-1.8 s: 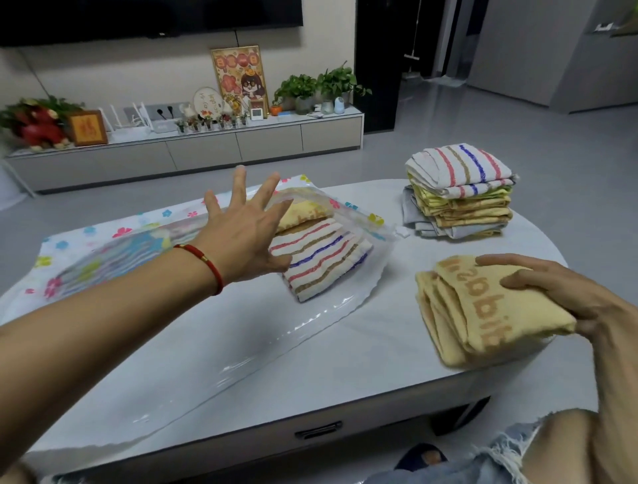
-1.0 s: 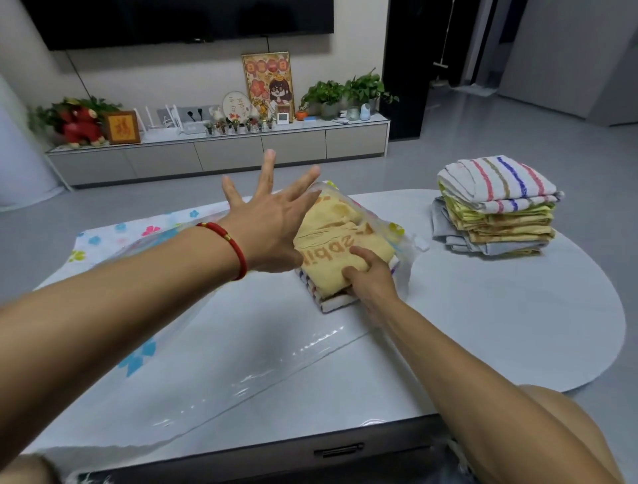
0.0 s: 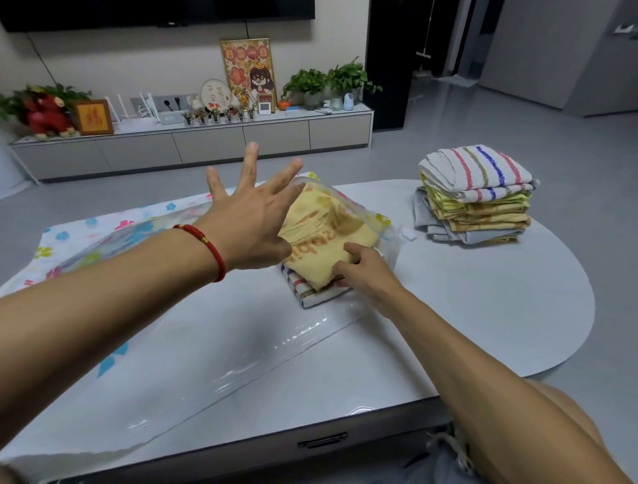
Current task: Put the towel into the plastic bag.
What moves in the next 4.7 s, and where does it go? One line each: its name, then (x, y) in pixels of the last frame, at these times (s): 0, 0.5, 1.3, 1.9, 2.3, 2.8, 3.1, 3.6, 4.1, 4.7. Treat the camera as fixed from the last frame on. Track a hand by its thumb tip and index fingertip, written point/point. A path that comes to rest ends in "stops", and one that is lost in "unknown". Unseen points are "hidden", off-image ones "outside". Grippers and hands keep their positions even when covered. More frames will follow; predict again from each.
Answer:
clear plastic bag with flower print: (204, 299) (210, 299) (278, 271) (214, 286) (183, 304) (162, 289) (160, 296) (168, 287) (203, 280) (248, 252)
white towel with colored stripes: (477, 172) (477, 172) (463, 171) (489, 226) (294, 357) (227, 302) (227, 305) (238, 306) stops
green and yellow patterned towel: (472, 205) (472, 205) (472, 205) (472, 205) (472, 205) (472, 205) (472, 205) (472, 205) (472, 205) (460, 179)
left hand: (292, 240)/(306, 173) (307, 238)/(318, 195) (327, 237)/(325, 197) (277, 254)/(281, 207) (206, 293)/(211, 241) (217, 252)/(205, 207) (221, 264)/(214, 223) (227, 274)/(223, 227) (288, 263)/(279, 233) (292, 252)/(284, 222)
right hand: (334, 269)/(344, 245) (394, 263)/(379, 260) (489, 179)/(498, 156) (509, 199)/(489, 184) (308, 334)/(281, 304) (216, 324)/(228, 299) (259, 316)/(257, 295) (324, 270)/(326, 246) (472, 222)/(459, 219) (468, 197)/(486, 172)

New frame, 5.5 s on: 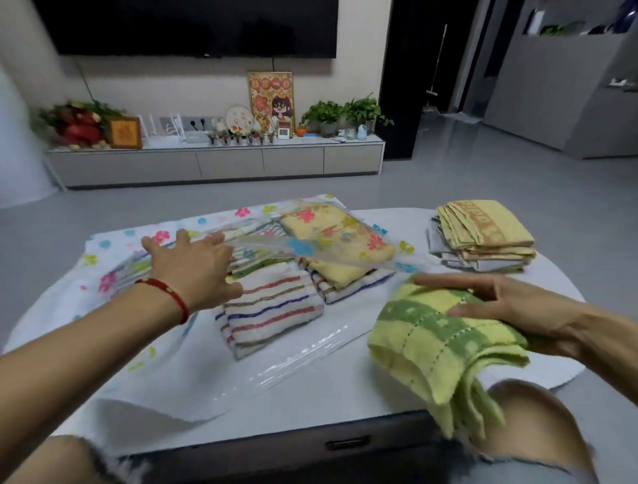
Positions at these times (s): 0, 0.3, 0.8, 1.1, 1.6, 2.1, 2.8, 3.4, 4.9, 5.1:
clear plastic bag with flower print: (229, 284) (226, 285) (224, 286) (232, 288) (237, 279) (268, 267) (298, 262) (228, 287) (239, 289) (239, 278)
green and yellow patterned towel: (444, 349) (275, 287) (270, 295) (272, 296) (279, 289) stops
yellow towel with orange band: (485, 224) (485, 224) (485, 224) (485, 224) (485, 224) (485, 224) (481, 219) (397, 330) (185, 357) (185, 357)
left hand: (245, 287)/(231, 256) (230, 252)/(217, 219) (224, 257)/(212, 239) (232, 261)/(218, 244) (257, 286)/(263, 249) (338, 286)/(344, 258) (318, 279)/(335, 247) (229, 329)/(227, 296) (281, 315)/(295, 259) (324, 309)/(335, 267)
right hand: (449, 314)/(420, 281) (288, 284)/(286, 256) (271, 311)/(287, 287) (268, 319)/(299, 299) (342, 314)/(335, 306) (474, 242)/(468, 245) (491, 227)/(492, 203) (414, 310)/(390, 285) (321, 328)/(304, 321) (443, 277)/(425, 270)

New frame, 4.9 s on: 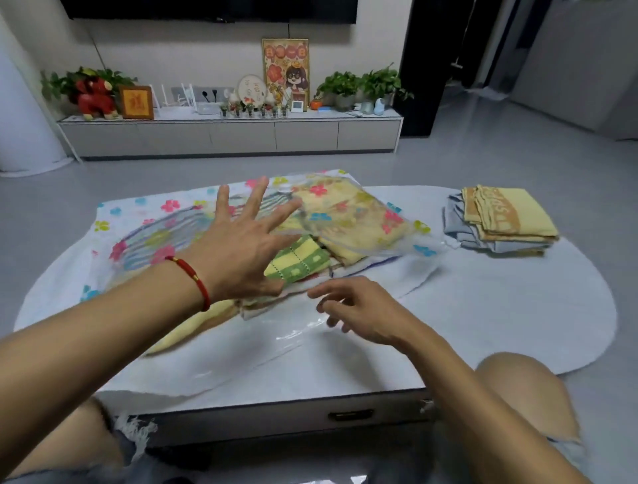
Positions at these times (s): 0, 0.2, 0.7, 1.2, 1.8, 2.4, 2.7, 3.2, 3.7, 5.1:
clear plastic bag with flower print: (244, 259) (244, 249) (276, 239) (304, 231) (240, 256) (241, 253) (241, 252) (251, 256) (266, 237) (229, 254)
yellow towel with orange band: (510, 213) (510, 213) (503, 210) (516, 223) (397, 333) (200, 245) (194, 273) (190, 309) stops
gray towel: (478, 239) (478, 239) (478, 239) (478, 239) (478, 239) (478, 239) (478, 239) (478, 239) (478, 239) (442, 318)
left hand: (287, 288)/(302, 232) (331, 284)/(344, 243) unknown
right hand: (327, 303)/(310, 295) (457, 256)/(438, 249) (520, 214)/(516, 210) (530, 218)/(513, 196) (408, 308)/(388, 288) (201, 238)/(205, 210) (150, 320)/(156, 293) (253, 324)/(239, 320) (483, 252)/(471, 247) (467, 301)/(430, 267)

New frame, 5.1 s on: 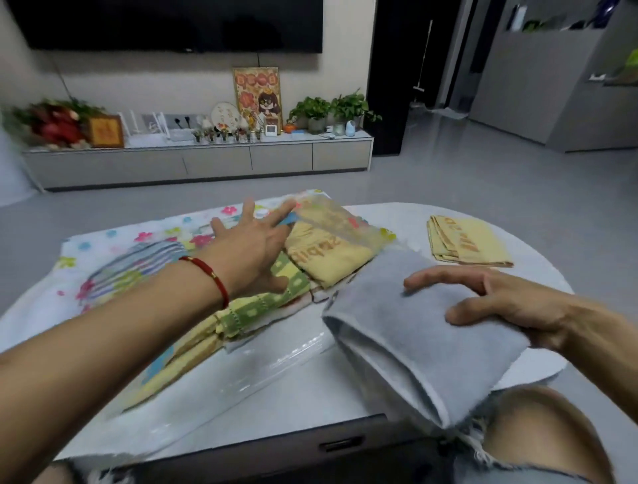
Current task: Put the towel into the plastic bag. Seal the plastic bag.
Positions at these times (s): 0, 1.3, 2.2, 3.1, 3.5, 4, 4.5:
clear plastic bag with flower print: (209, 284) (269, 266) (240, 273) (223, 281) (225, 280) (221, 290) (244, 289)
green and yellow patterned towel: (264, 297) (264, 297) (264, 297) (264, 297) (249, 308) (258, 311) (258, 311)
gray towel: (424, 334) (296, 259) stops
yellow towel with orange lettering: (467, 242) (467, 242) (465, 329) (232, 277) (189, 281) stops
left hand: (288, 285)/(286, 231) (342, 256)/(337, 224) (285, 269)/(279, 230) (199, 294)/(216, 259) (226, 327)/(249, 280) (254, 369)/(264, 316) (224, 374)/(239, 363)
right hand: (445, 317)/(408, 285) (484, 246)/(478, 244) (485, 318)/(469, 309) (185, 309)/(193, 291) (267, 320)/(267, 288) (345, 331)/(337, 314) (363, 367)/(352, 359)

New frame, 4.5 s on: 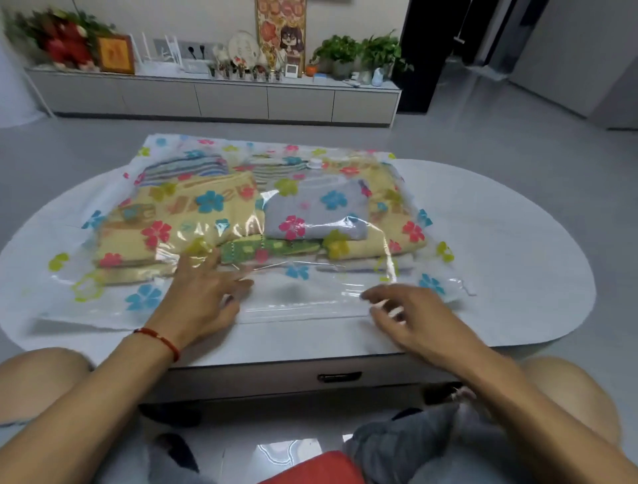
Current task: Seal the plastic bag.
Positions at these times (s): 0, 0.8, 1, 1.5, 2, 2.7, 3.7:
clear plastic bag with flower print: (259, 225) (283, 219) (290, 220) (287, 221) (286, 224) (285, 227) (279, 221)
left hand: (236, 302)/(249, 294) (456, 289)/(450, 287) (462, 280)/(457, 280) (434, 293)/(435, 292) (429, 288)/(424, 294) (364, 293)/(356, 293) (249, 296)/(247, 294)
right hand: (372, 308)/(361, 301) (454, 273)/(467, 281) (463, 275)/(468, 279) (454, 273)/(470, 287) (460, 278)/(484, 295) (484, 271)/(496, 301) (384, 301)/(382, 285)

